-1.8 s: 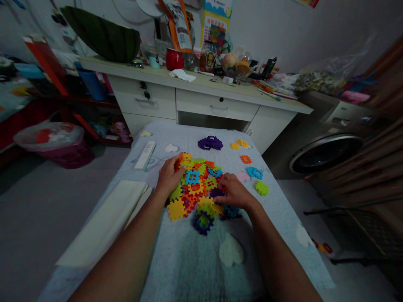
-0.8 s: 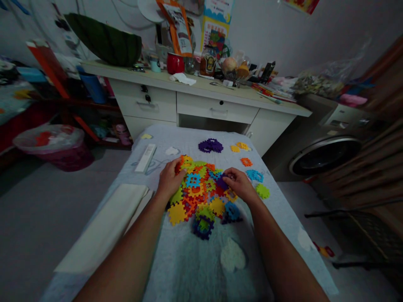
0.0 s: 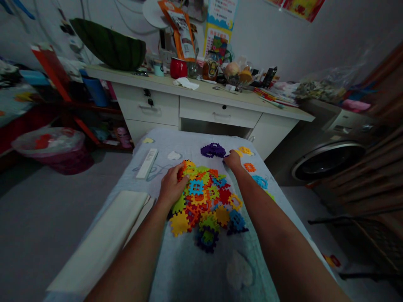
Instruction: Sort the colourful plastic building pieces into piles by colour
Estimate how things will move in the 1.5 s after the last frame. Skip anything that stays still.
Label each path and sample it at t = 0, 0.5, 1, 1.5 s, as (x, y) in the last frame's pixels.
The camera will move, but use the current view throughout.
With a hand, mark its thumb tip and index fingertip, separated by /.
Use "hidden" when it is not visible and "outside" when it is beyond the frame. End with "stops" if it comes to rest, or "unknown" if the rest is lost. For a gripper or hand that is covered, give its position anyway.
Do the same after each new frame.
purple square piece: (225, 159) (220, 152) stops
right hand: (226, 159)/(227, 153) (224, 157)/(221, 152) (229, 178)/(227, 174) (229, 189)/(227, 188)

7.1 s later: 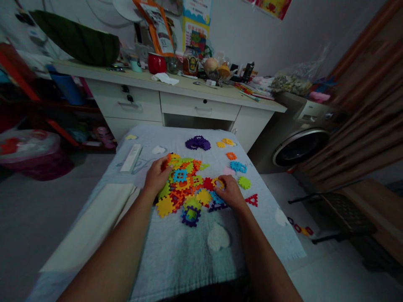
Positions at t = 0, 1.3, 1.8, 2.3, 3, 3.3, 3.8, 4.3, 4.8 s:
yellow open-frame piece: (220, 184) (221, 143) (221, 143) (221, 143) (221, 143) (221, 143) hidden hidden hidden
green triangle piece: (204, 167) (204, 167) (204, 167) (205, 166) (209, 164) (221, 166) (247, 182) stops
right hand: (215, 188)/(218, 180) (221, 147)/(221, 146) (222, 148)/(221, 145) (210, 169)/(207, 163) (217, 167)/(214, 169) (230, 168)/(228, 170) (254, 179)/(253, 181) (254, 179)/(253, 177) (213, 196)/(212, 192)

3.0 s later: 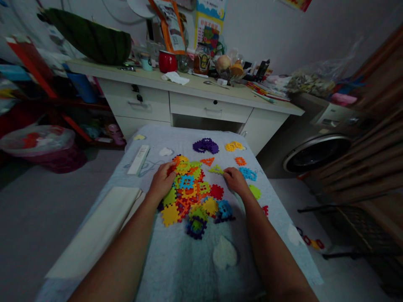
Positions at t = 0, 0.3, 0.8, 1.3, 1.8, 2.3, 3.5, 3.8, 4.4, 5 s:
green triangle piece: (217, 169) (230, 173) (258, 192) (259, 195) (259, 195) (259, 195) (259, 195) (259, 195) hidden hidden
blue square piece: (224, 209) (224, 209) (224, 209) (224, 209) (223, 205) (225, 205) (230, 196) (232, 196) (250, 172) (248, 174)
right hand: (225, 174)/(222, 175) (239, 176)/(237, 177) (265, 189)/(263, 191) (266, 190)/(264, 187) (221, 206)/(219, 202) (222, 211)/(221, 196) (228, 201)/(231, 188) (231, 199)/(234, 188) (251, 175)/(250, 168) (222, 192)/(220, 184)

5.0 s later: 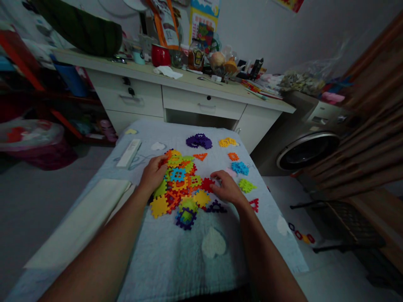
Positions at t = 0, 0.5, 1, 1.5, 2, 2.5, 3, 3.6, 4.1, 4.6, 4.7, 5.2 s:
red square piece: (207, 185) (208, 184) (209, 182) (251, 191) (257, 201) stops
purple triangle piece: (215, 207) (215, 207) (215, 207) (215, 207) (215, 207) (216, 207) (221, 197) (221, 195) (208, 153) (201, 140) (200, 139) hidden
right hand: (213, 185)/(211, 177) (207, 192)/(206, 177) (210, 188)/(208, 175) (249, 195)/(250, 187) (256, 207)/(259, 198) (223, 214)/(221, 204) (225, 202)/(222, 198) (224, 201)/(224, 193) (209, 157)/(212, 155) (203, 141)/(204, 137) (202, 141)/(204, 136) (202, 158)/(203, 151)

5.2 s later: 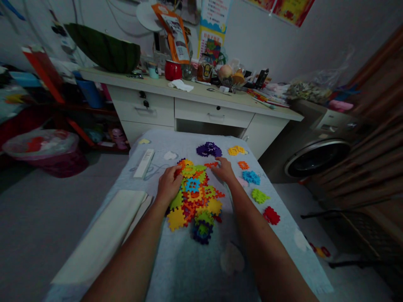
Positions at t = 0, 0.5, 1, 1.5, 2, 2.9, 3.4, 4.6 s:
orange triangle piece: (211, 164) (213, 164) (251, 159) (250, 162) (250, 163) (249, 164) (249, 164) hidden
orange triangle piece: (218, 194) (218, 194) (218, 194) (218, 194) (218, 194) (219, 193) (221, 192) (245, 161)
left hand: (180, 175)/(182, 168) (180, 175)/(181, 168) (180, 174)/(181, 168) (180, 174)/(181, 168) (180, 175)/(181, 168) (177, 171)/(178, 167) (158, 172)/(144, 163) unknown
right hand: (213, 167)/(214, 160) (217, 165)/(214, 165) (253, 159)/(253, 159) (251, 163)/(252, 159) unknown

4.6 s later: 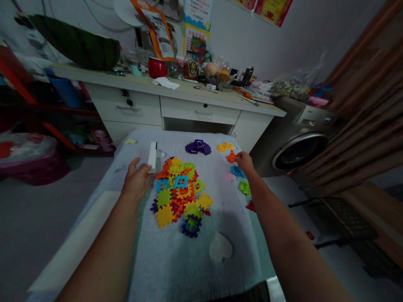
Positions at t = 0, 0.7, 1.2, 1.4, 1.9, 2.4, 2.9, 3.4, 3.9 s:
white remote control: hidden (168, 165) (164, 159) (148, 163) (145, 164) (144, 165) (141, 162) stops
green square frame piece: hidden hidden hidden hidden (199, 187) (202, 188) (204, 187) (222, 171) (241, 167)
right hand: (237, 159)/(235, 158) (207, 171)/(205, 168) (201, 189)/(196, 181) (201, 190)/(196, 181) (200, 193)/(197, 182) (203, 194)/(199, 184) (205, 190)/(204, 185) (223, 167)/(226, 166) (243, 166)/(245, 165)

